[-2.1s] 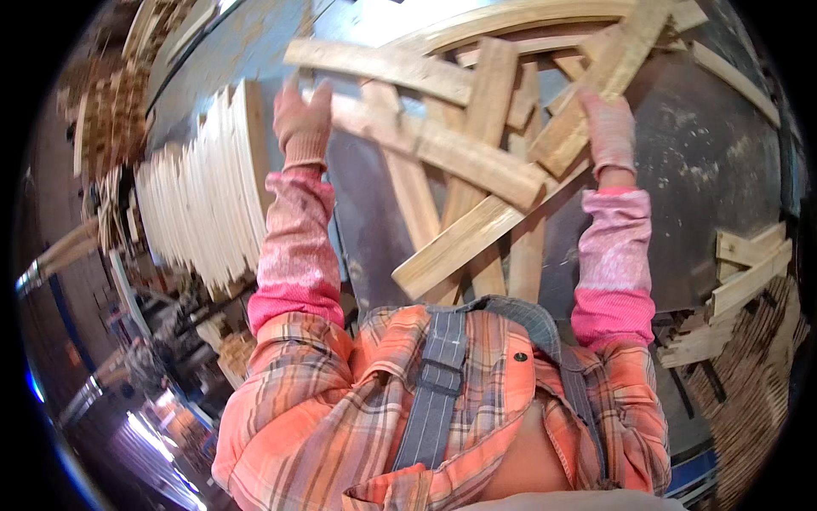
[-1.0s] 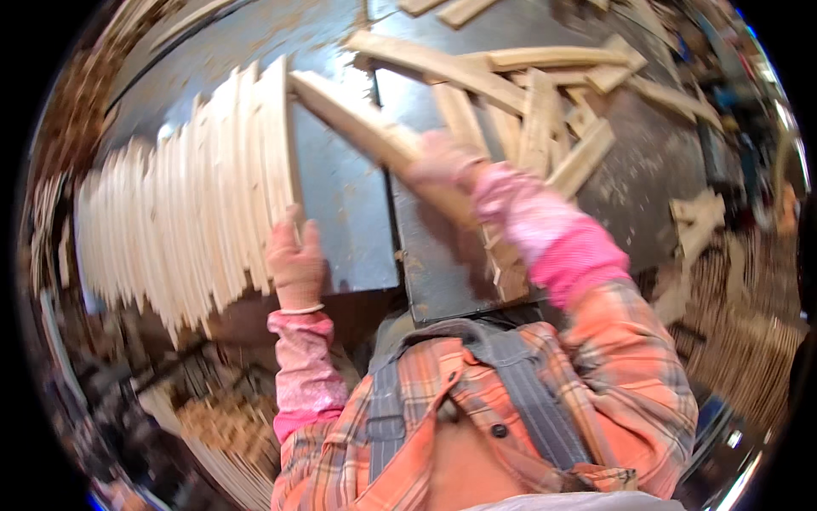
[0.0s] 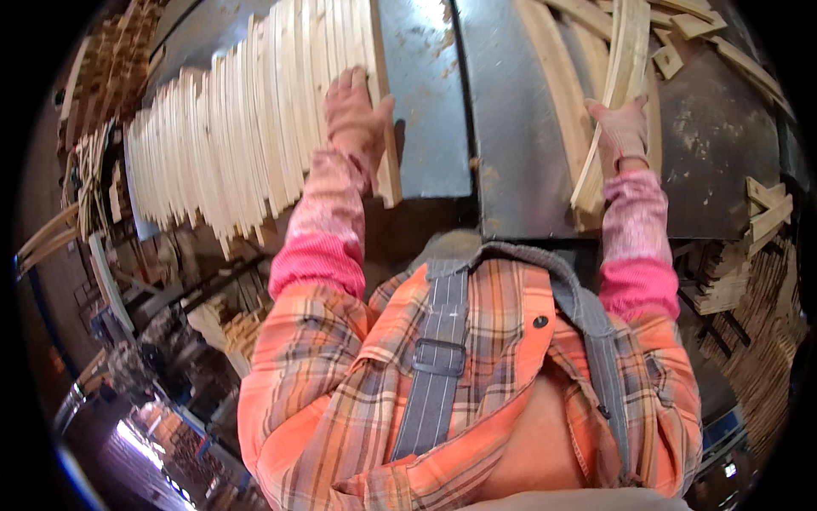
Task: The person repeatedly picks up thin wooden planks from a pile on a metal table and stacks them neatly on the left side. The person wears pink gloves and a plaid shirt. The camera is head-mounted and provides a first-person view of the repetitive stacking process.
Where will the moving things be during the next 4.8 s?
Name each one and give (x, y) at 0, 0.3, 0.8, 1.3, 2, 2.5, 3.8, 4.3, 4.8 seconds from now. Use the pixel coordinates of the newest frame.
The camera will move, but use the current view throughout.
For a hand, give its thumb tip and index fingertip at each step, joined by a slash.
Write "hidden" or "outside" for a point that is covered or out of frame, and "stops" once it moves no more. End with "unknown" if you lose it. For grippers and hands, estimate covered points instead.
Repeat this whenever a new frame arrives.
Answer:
tan wooden plank: (613, 89) (577, 79) (396, 79) (396, 79) hidden hidden hidden hidden hidden
pale wooden plank: (625, 83) (570, 126) (414, 78) (414, 78) hidden hidden hidden hidden hidden
pale wooden plank: (559, 96) (559, 96) (599, 54) (457, 46) hidden hidden hidden hidden hidden
curved wooden plank: outside outside outside outside (600, 67) (590, 76) (453, 71) hidden hidden
tan wooden plank: (592, 70) (592, 70) (592, 70) (592, 70) (592, 70) (568, 81) (465, 78) hidden hidden
knotted wooden plank: (652, 121) (652, 121) (652, 121) (652, 121) (652, 121) (652, 121) (588, 65) (649, 135) (714, 89)
curved wooden plank: hidden hidden outside outside outside outside (435, 64) hidden hidden
left hand: (387, 96)/(358, 66) (366, 84)/(340, 70) (414, 88)/(380, 55) (417, 78)/(387, 42) outside outside (482, 142)/(448, 93) outside (593, 45)/(581, 31)
right hand: (611, 108)/(635, 105) (561, 126)/(567, 115) (536, 115)/(564, 94) (416, 111)/(429, 105) (636, 163)/(646, 143) (598, 178)/(628, 143) (602, 118)/(625, 90) (666, 209)/(681, 182) (733, 153)/(742, 122)

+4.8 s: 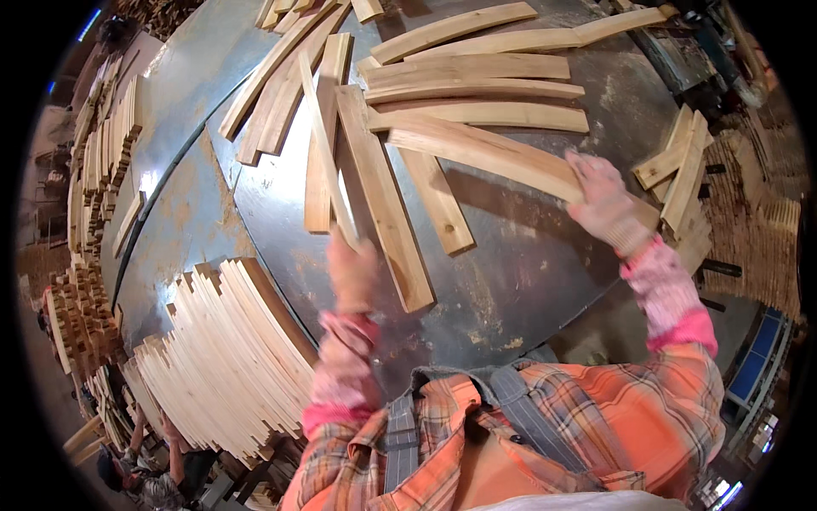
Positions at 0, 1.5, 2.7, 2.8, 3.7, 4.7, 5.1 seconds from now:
knotted wooden plank: (511, 158) (507, 234) (287, 329) (282, 324) (287, 332) stops
pale wooden plank: (325, 151) (337, 235) (266, 349) (262, 343) hidden hidden hidden
tan wooden plank: (384, 198) (366, 235) (278, 333) (272, 329) hidden hidden hidden
tan wooden plank: (324, 134) (324, 134) (324, 134) (324, 134) (309, 121) (332, 184) (336, 151)
pale wooden plank: hidden hidden hidden hidden (445, 189) (419, 234) (414, 12)
tan wooden plank: hidden hidden hidden hidden (426, 80) (518, 142) (518, 142)
left hand: (367, 239)/(354, 227) (384, 314)/(373, 292) (338, 375)/(301, 363) (338, 377)/(302, 365) (312, 218)/(273, 210) (352, 255)/(321, 246) (379, 251)/(340, 243)
right hand: (575, 205)/(571, 152) (512, 219)/(484, 221) (327, 361)/(328, 340) (328, 357)/(327, 331) (504, 92)/(503, 61) (480, 262)/(479, 207) (433, 27)/(443, 18)

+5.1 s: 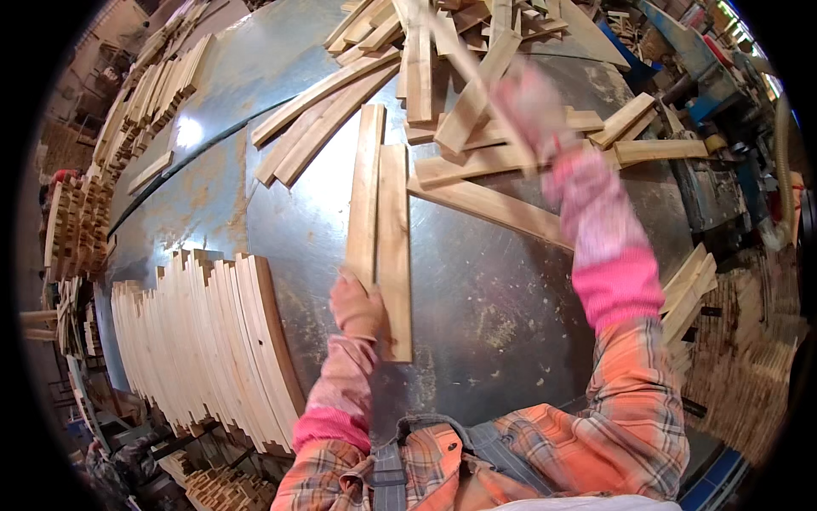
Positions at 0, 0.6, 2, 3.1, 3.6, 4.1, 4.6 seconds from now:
tan wooden plank: (365, 198) (338, 372) stops
pale wooden plank: (479, 83) (511, 112) (481, 202) (327, 319) (267, 298) (276, 314) (276, 314)
curved wooden plank: (334, 121) (334, 121) (335, 157) (303, 318) (257, 302) (271, 306) (271, 306)
tan wooden plank: (296, 138) (296, 138) (296, 138) (296, 138) (311, 242) (287, 313) (288, 318)
curved wooden plank: (319, 92) (319, 92) (319, 92) (319, 92) (319, 92) (319, 92) (323, 169)
left hand: (374, 292)/(341, 272) (363, 266)/(344, 244) (332, 237)/(291, 233) (335, 381)/(322, 369) (293, 363)/(263, 344) (293, 365)/(263, 343) (305, 361)/(270, 337)
right hand: (489, 111)/(502, 101) (497, 138)/(509, 127) (510, 274)/(509, 235) (354, 371)/(350, 346) (333, 312)/(350, 271) (320, 391)/(315, 351) (340, 239)/(358, 201)

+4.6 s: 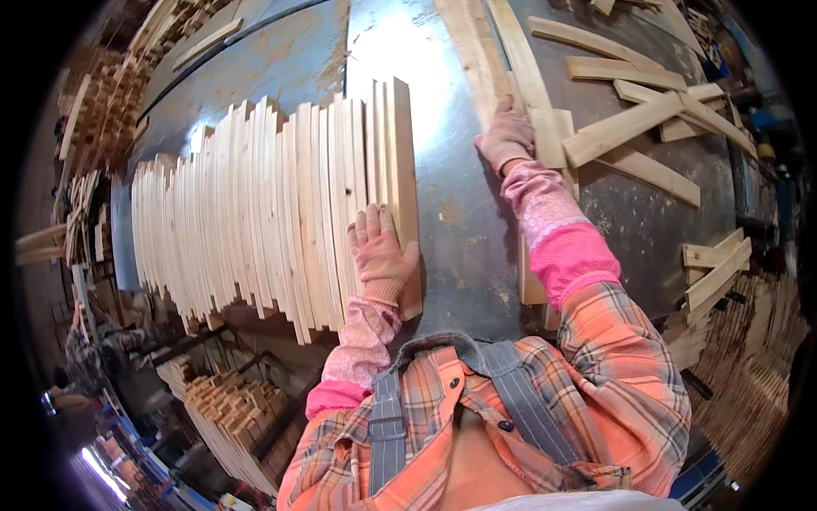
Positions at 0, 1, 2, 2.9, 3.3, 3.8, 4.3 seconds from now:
knotted wooden plank: (564, 147) (564, 147) (564, 147) (564, 147) (564, 147) (564, 147) (564, 202)
tan wooden plank: (543, 134) (543, 134) (543, 134) (543, 134) (543, 134) (510, 201) (445, 220)
curved wooden plank: (483, 64) (430, 206) (447, 215) (428, 204) (428, 204) hidden hidden
pale wooden plank: hidden (548, 169) (548, 169) (491, 83) (492, 125) (435, 211) (435, 211)
left hand: (412, 245)/(380, 208) (424, 245)/(401, 210) (409, 255)/(400, 223) (430, 231)/(414, 190) (429, 229)/(414, 189) (452, 220)/(428, 179) (454, 218)/(430, 179)
right hand: (484, 131)/(513, 102) (439, 285)/(433, 279) (469, 237)/(459, 227) (545, 149)/(554, 110) (526, 178)/(527, 165) (505, 283)/(533, 246) (559, 274)/(589, 241)

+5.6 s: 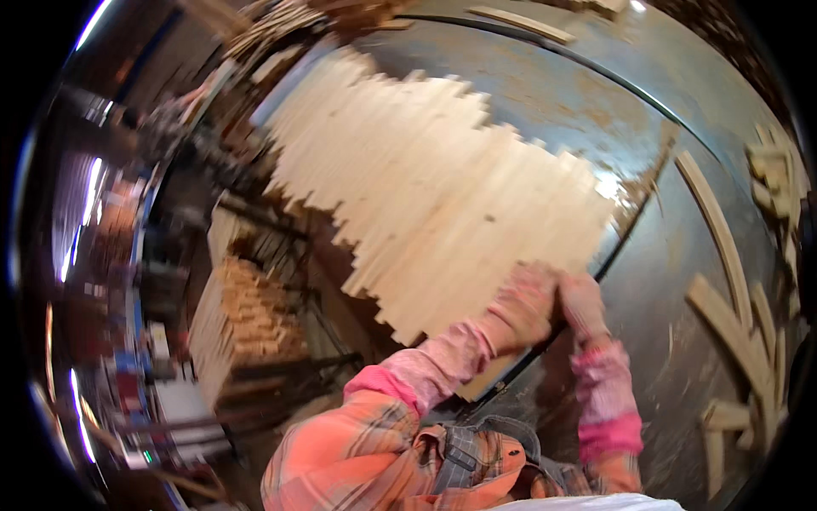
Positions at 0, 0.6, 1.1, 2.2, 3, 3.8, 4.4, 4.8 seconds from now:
knotted wooden plank: (551, 294) (521, 185) hidden hidden hidden hidden hidden hidden
tan wooden plank: (730, 335) (701, 266) (664, 318) (669, 342) (695, 353) (636, 405) (515, 233) (551, 245)
curved wooden plank: (717, 230) (717, 230) (717, 239) (695, 335) (661, 334) (616, 385) (518, 241) (556, 259)
pale wooden plank: hidden (782, 377) (782, 377) (717, 350) (698, 364) (647, 400) (524, 253) (548, 264)
tan wooden plank: hidden hidden hidden (742, 421) (742, 421) (671, 407) (668, 400) (694, 373)
pale wooden plank: hidden hidden hidden hidden hidden hidden (775, 368) (762, 338)
left hand: (538, 309)/(542, 274) (525, 254)/(526, 221) (621, 294)/(617, 276) (625, 316)/(624, 303) (643, 349)/(634, 299) (614, 305)/(625, 308) (482, 239)/(475, 204) (538, 254)/(533, 229)
right hand: (549, 275)/(556, 283) (704, 309)/(715, 291) (717, 279)/(737, 264) (673, 418)/(701, 398) (742, 315)/(744, 309) (633, 476)/(647, 453) (620, 463)/(640, 449) (767, 336)/(767, 347)

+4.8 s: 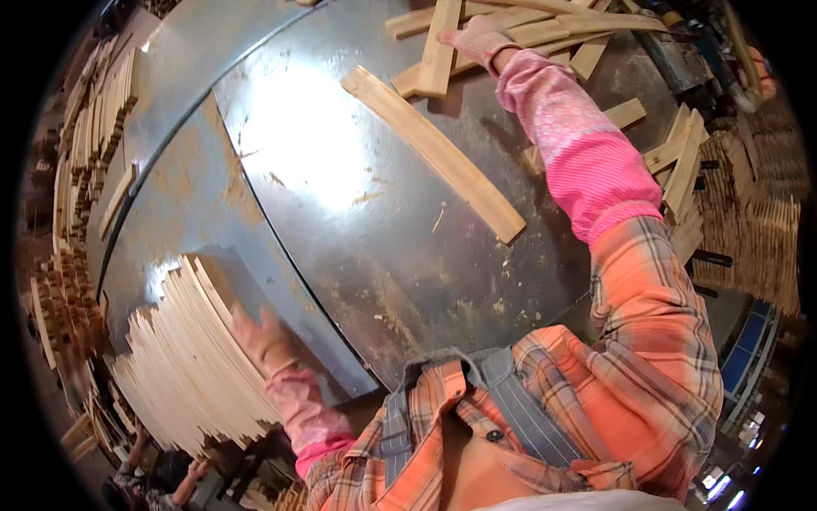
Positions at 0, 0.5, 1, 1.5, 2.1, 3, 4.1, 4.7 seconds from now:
tan wooden plank: (437, 151) (371, 177) (338, 190) (323, 244) (353, 250) (311, 245) (269, 336) (261, 317)
pale wooden plank: (440, 45) (387, 52) (371, 141) (281, 173) (322, 175) (315, 218) (285, 323) (273, 310)
curved wooden plank: (411, 79) (411, 79) (411, 79) (411, 79) (411, 79) (323, 132) (246, 399) (249, 353)
pale wooden plank: hidden hidden hidden hidden hidden (342, 39) (370, 216) (312, 276)
left hand: (265, 308)/(247, 304) (388, 170)/(336, 170) (337, 180)/(297, 191) (318, 217)/(293, 224) (333, 232)/(330, 236) (320, 215)/(268, 217) (246, 326)/(259, 289) (286, 324)/(258, 317)
right hand: (436, 40)/(460, 35) (406, 127)/(423, 92) (447, 219)/(440, 176) (348, 222)/(341, 184) (364, 221)/(369, 199) (367, 206)/(382, 162) (423, 244)/(409, 244) (370, 326)/(380, 308)

